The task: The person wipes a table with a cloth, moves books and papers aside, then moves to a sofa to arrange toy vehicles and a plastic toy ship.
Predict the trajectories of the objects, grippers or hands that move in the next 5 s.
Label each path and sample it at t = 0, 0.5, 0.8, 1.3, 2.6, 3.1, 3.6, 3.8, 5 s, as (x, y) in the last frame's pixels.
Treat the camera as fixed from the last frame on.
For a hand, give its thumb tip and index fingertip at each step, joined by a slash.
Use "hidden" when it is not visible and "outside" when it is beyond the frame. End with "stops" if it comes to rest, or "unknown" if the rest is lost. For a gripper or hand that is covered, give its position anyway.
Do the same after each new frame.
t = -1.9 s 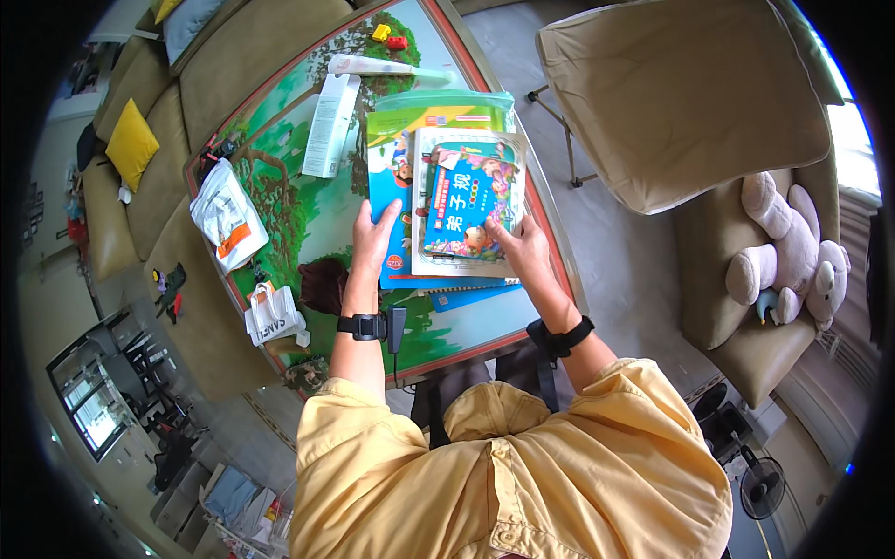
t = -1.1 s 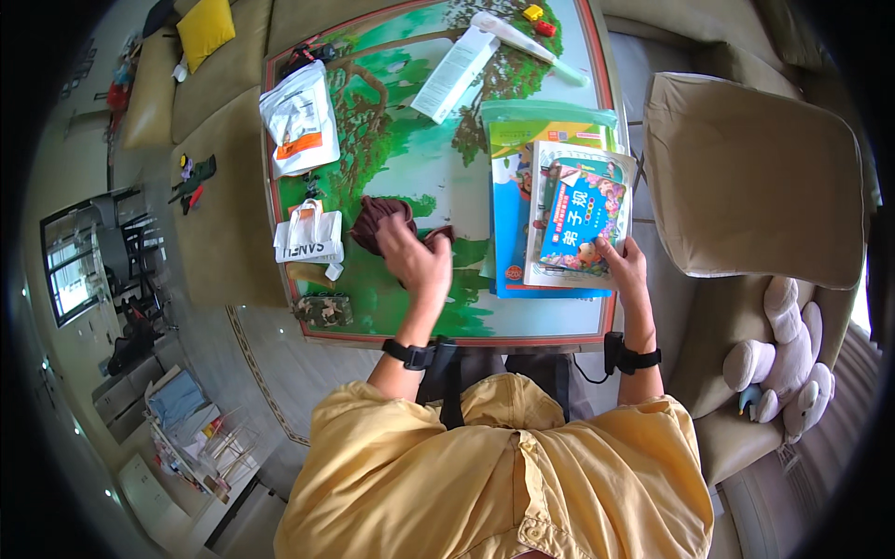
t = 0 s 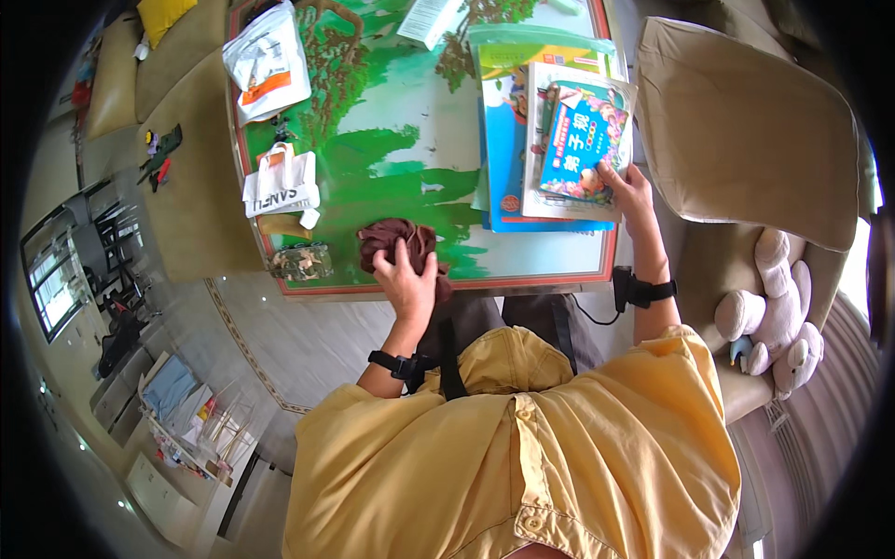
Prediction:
dark maroon cloth: (399, 250) (623, 263) (521, 261) (589, 261) outside outside stops
long white carton: (432, 17) (432, 17) (432, 17) (432, 17) (432, 17) (447, 13) (450, 24) (463, 21) (508, 51)
folded hand fan with pale green handle: outside outside outside outside outside outside outside outside (669, 13)
left hand: (435, 256)/(407, 238) (612, 291)/(625, 280) (517, 286)/(525, 268) (585, 291)/(587, 265) (680, 171)/(657, 153) (478, 26)/(430, 7) outside/(406, 1) outside (577, 25)/(544, 10)
right hand: (602, 164)/(605, 168) (651, 187)/(642, 183) (673, 256)/(670, 248) (686, 255)/(686, 245) outside (544, 20)/(557, 8) (556, 19)/(564, 12) (553, 18)/(562, 11) (675, 66)/(683, 65)

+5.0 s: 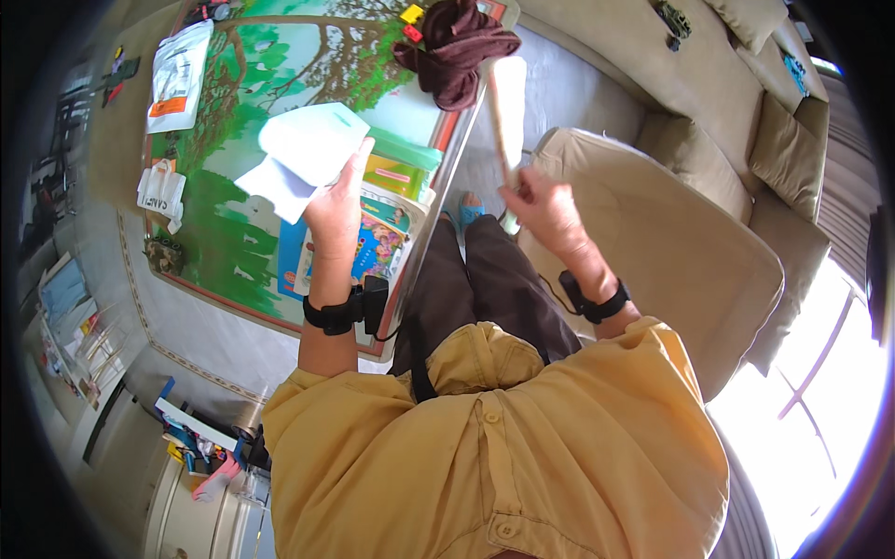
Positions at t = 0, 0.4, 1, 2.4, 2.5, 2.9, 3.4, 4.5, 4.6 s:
long white carton: (305, 154) (307, 243) (297, 339) (302, 263) (275, 258) (247, 284) (255, 256) (240, 212) (249, 204)
folded hand fan with pale green handle: (508, 137) (536, 171) (524, 244) (327, 125) (308, 143) (305, 199) (278, 191) (281, 203) (281, 203)
left hand: (362, 146)/(330, 128) (373, 225)/(327, 199) (348, 313)/(307, 290) (323, 276)/(266, 271) (297, 271)/(251, 276) (265, 278)/(230, 278) (264, 272)/(229, 267) (249, 250)/(223, 243) (260, 243)/(229, 234)
right hand: (501, 191)/(518, 190) (519, 220)/(533, 225) (493, 280)/(497, 283) (373, 115)/(371, 103) (350, 113)/(345, 108) (323, 160)/(307, 162) (280, 181)/(272, 180) (376, 158)/(368, 153) (383, 153)/(374, 149)

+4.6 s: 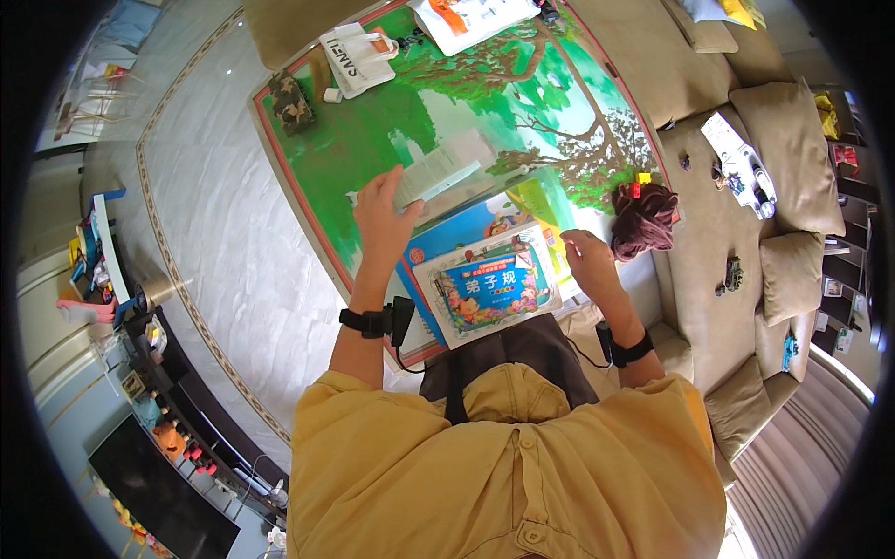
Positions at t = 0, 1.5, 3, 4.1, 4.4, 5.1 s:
dark maroon cloth: (643, 218) (643, 218) (637, 200) (648, 202) stops
small yellow toy car: (645, 177) (586, 223) (571, 245) hidden hidden hidden
small red toy car: (636, 189) (596, 233) (578, 255) (585, 341) (627, 365) (657, 342)
left hand: (418, 203)/(399, 168) (584, 201)/(593, 208) (567, 230)/(569, 233) (570, 331)/(573, 330) (622, 357)/(628, 360) (647, 336)/(655, 336)
right hand: (571, 245)/(565, 236) (626, 242)/(623, 206) (644, 230)/(630, 201) (671, 213)/(648, 213) (672, 208)/(647, 210) (675, 196)/(648, 201)

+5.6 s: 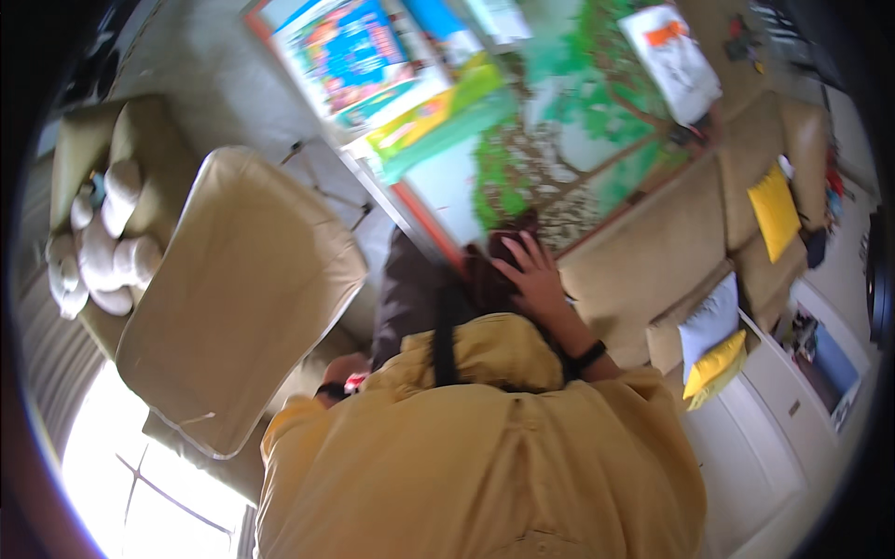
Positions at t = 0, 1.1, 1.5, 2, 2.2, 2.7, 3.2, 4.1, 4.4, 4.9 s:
dark maroon cloth: (503, 259) (564, 211) (564, 211) (594, 112) (608, 77) (644, 140) (539, 217) (596, 128) (487, 185) (557, 209)
small yellow toy car: hidden hidden hidden hidden hidden hidden hidden hidden (414, 286) (448, 194)
small red toy car: (355, 382) hidden hidden hidden hidden hidden hidden hidden (426, 296) (467, 253)
small black pen-like stick: hidden (567, 120) (532, 112) (505, 67) stops
left hand: (364, 362)/(362, 369) (372, 309)/(368, 301) (428, 316)/(418, 308) (461, 295)/(449, 287) (462, 296)/(451, 286) (443, 299)/(437, 286) (425, 304)/(421, 293) (429, 301)/(431, 292) (408, 282)/(425, 267) (452, 204)/(454, 185)
right hand: (515, 293)/(499, 258) (565, 123)/(562, 119) (521, 104)/(522, 82) (588, 134)/(589, 103) (600, 98)/(614, 72) (632, 162)/(649, 136) (549, 228)/(540, 206) (586, 153)/(600, 117) (483, 217)/(483, 178) (567, 231)/(567, 202)

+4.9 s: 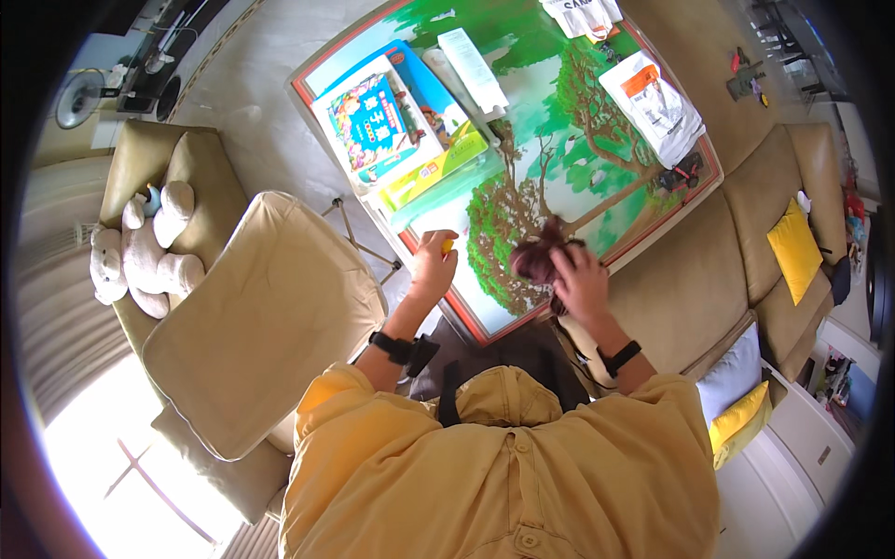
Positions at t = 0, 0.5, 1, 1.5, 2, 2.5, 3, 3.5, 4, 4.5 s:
dark maroon cloth: (547, 259) (594, 216) (594, 216) (594, 216) (594, 216) (594, 216) (594, 216) (595, 215) (496, 275) (543, 262)
small yellow toy car: (447, 245) (507, 232) (508, 249) (489, 292) (495, 335) (515, 351) (523, 330) (469, 219) (467, 207) (467, 207)
small red toy car: (455, 289) (494, 248) (475, 261) (470, 295) (478, 321) (502, 337) (508, 320) (456, 223) (457, 215) (457, 215)
left hand: (452, 253)/(453, 237) (510, 252)/(505, 223) (471, 257)/(479, 246) (461, 284)/(463, 268) (459, 311)/(463, 298) (484, 328)/(489, 314) (496, 320)/(501, 306) (454, 221)/(450, 211) (440, 226)/(431, 207) (441, 275)/(444, 263)
right hand: (559, 279)/(555, 252) (500, 243)/(505, 221) (512, 256)/(504, 242) (478, 297)/(476, 284) (470, 328)/(469, 318) (492, 341)/(489, 331) (503, 328)/(498, 322) (585, 246)/(599, 230) (486, 291)/(496, 267) (534, 289)/(562, 270)

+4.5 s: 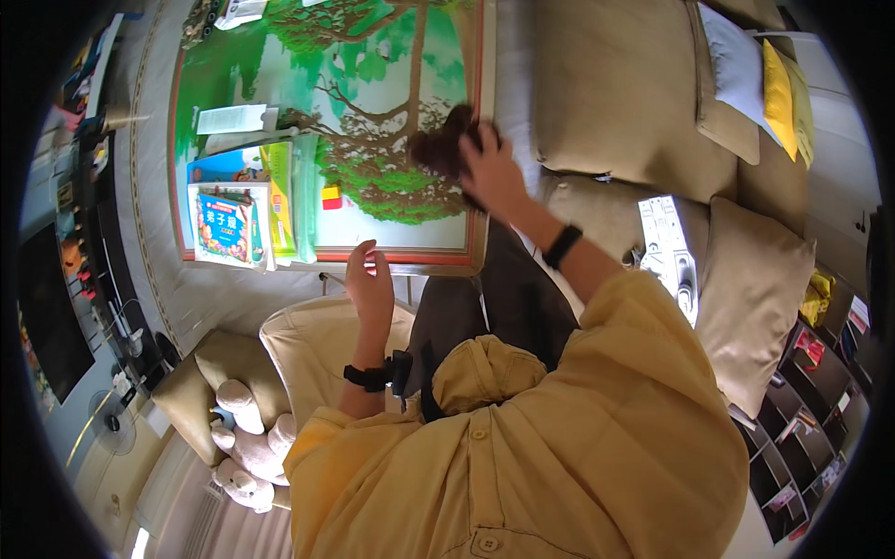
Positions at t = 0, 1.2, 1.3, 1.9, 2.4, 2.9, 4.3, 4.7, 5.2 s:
dark maroon cloth: (450, 148) (428, 260) (426, 265) hidden hidden hidden (422, 218) (424, 200) (502, 294)
small purple toy plane: (514, 207) (514, 207) (514, 207) (505, 213) (575, 184) (575, 184) (585, 238) (597, 317) (607, 395)
small grey toy plane: (606, 178) (606, 178) (606, 178) (606, 178) (606, 178) (600, 181) (602, 235) (615, 313) (625, 397)
left hand: (379, 252)/(373, 240) (439, 276)/(392, 241) (435, 277)/(387, 244) unknown
right hand: (467, 176)/(466, 137) (510, 231)/(507, 222) (505, 231)/(503, 222) (501, 226)/(501, 218) (581, 202)/(586, 192) (604, 187)/(609, 190) (588, 230)/(580, 239) (604, 302)/(593, 304) (621, 382)/(608, 381)

